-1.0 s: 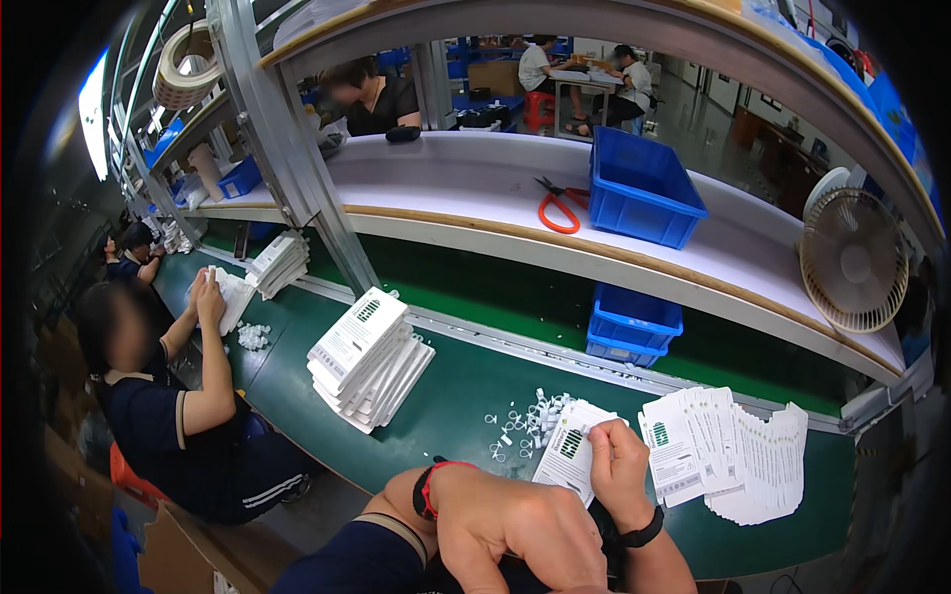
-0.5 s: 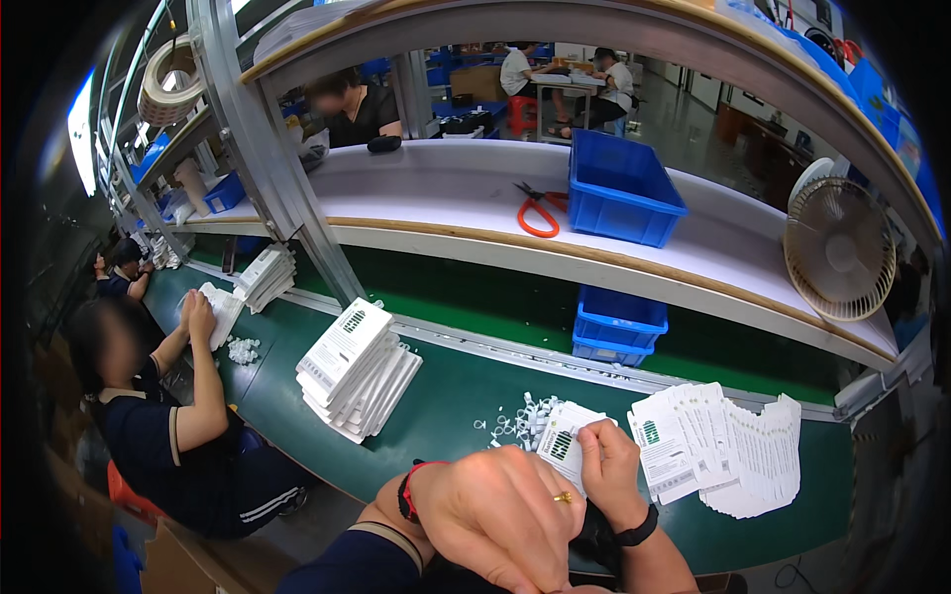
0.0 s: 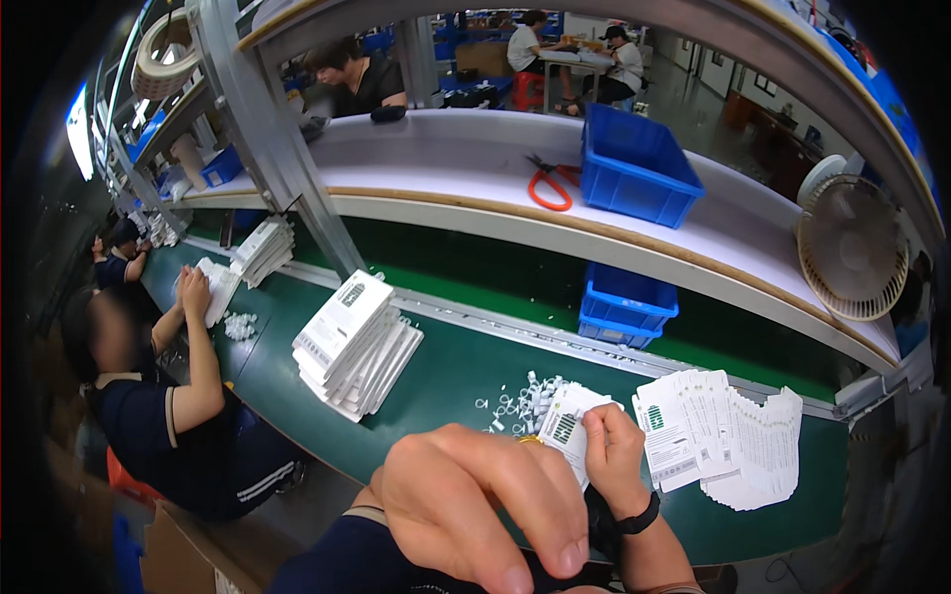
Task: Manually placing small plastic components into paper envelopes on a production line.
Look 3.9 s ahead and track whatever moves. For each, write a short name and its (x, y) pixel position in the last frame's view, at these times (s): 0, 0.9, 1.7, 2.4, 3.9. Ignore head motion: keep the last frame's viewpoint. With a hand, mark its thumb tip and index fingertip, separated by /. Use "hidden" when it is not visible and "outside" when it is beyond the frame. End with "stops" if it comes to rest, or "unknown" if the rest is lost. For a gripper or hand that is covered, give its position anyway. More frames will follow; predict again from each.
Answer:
white paper envelope with green logo: (572, 432) hidden (568, 441) (556, 460) hidden
left hand: outside/(500, 587) outside outside (661, 524)/(674, 495) (603, 544)/(660, 400)

